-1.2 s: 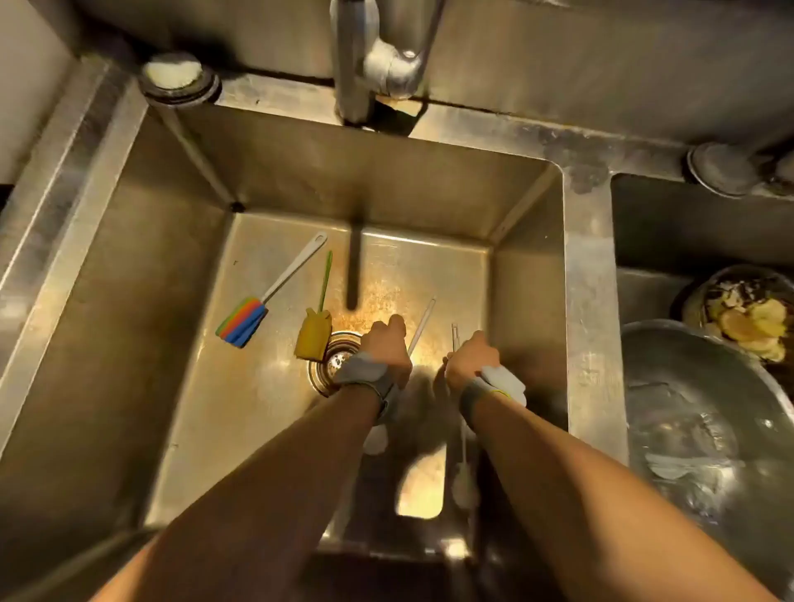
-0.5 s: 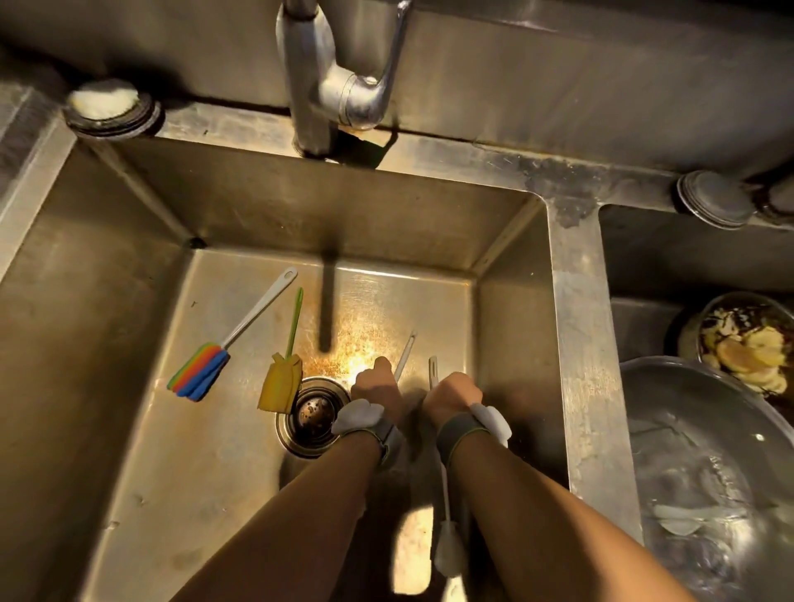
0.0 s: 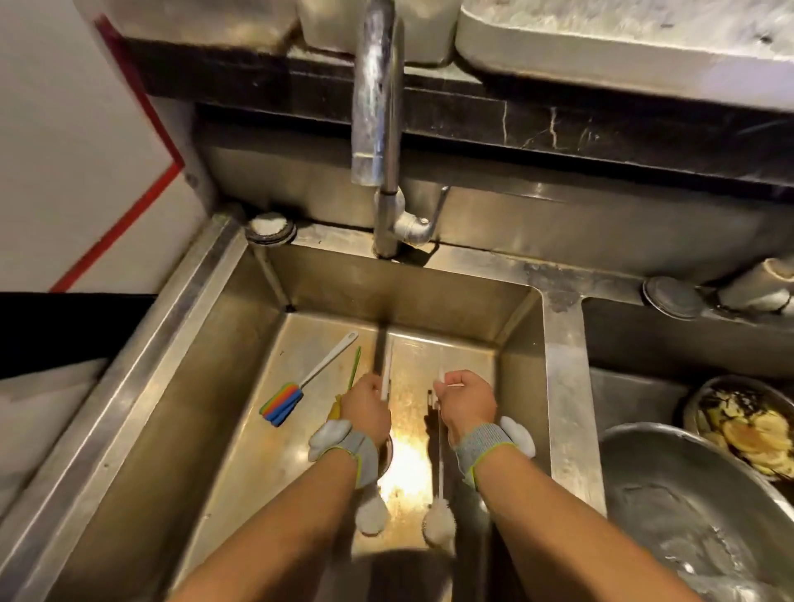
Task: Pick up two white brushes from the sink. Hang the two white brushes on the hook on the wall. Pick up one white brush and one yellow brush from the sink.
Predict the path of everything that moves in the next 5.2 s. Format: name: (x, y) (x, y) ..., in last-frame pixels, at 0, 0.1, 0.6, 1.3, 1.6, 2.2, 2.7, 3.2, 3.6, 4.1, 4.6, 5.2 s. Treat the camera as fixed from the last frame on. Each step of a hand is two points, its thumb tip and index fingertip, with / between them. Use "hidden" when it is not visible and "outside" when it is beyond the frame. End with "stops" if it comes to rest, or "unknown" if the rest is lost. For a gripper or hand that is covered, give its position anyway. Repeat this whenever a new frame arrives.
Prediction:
white bristle brush: (380, 444) (359, 436) (209, 378) outside outside outside outside outside outside outside stops
white bristle brush: (440, 459) (428, 438) (322, 377) (215, 182) (187, 44) outside outside outside outside outside stops
left hand: (375, 402)/(382, 395) (351, 393)/(363, 384) (161, 355)/(188, 331) outside unknown
right hand: (430, 383)/(437, 384) (414, 369)/(420, 370) (277, 280)/(282, 277) outside unknown

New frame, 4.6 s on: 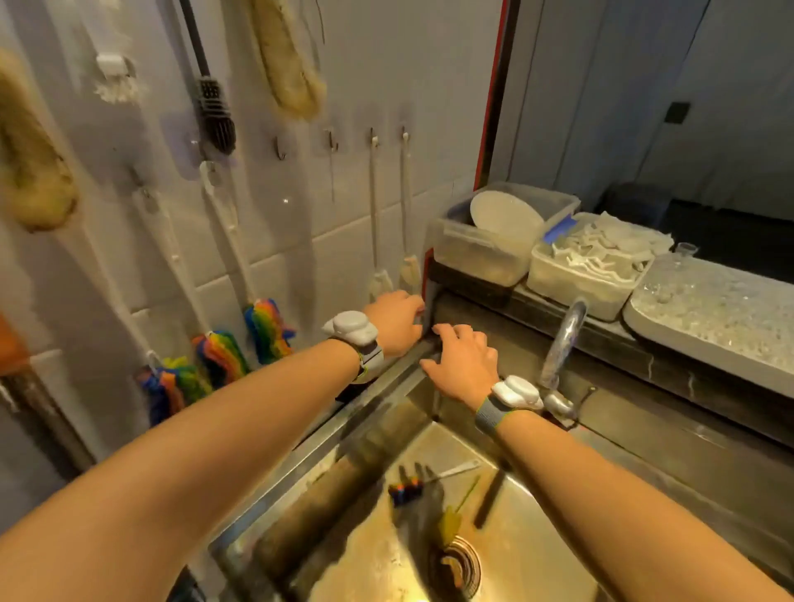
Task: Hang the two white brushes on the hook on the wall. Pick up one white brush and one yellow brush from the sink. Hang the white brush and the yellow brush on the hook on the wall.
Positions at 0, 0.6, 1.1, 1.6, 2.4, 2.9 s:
white-handled rainbow sponge brush: (429, 480) (429, 480) (436, 464) (437, 461) (399, 335) (315, 268)
green-handled yellow sponge brush: (457, 511) (457, 511) (457, 511) (475, 484) (447, 343) (386, 253)
left hand: (419, 324)/(419, 307) (434, 446)/(439, 425) (437, 460)/(440, 453) (437, 459)/(444, 456) (401, 322)/(405, 309) (318, 238)/(321, 237)
right hand: (423, 359)/(437, 330) (472, 475)/(482, 465) (474, 471)/(475, 484) (478, 470)/(475, 467) (438, 308)/(437, 301) (378, 215)/(372, 210)

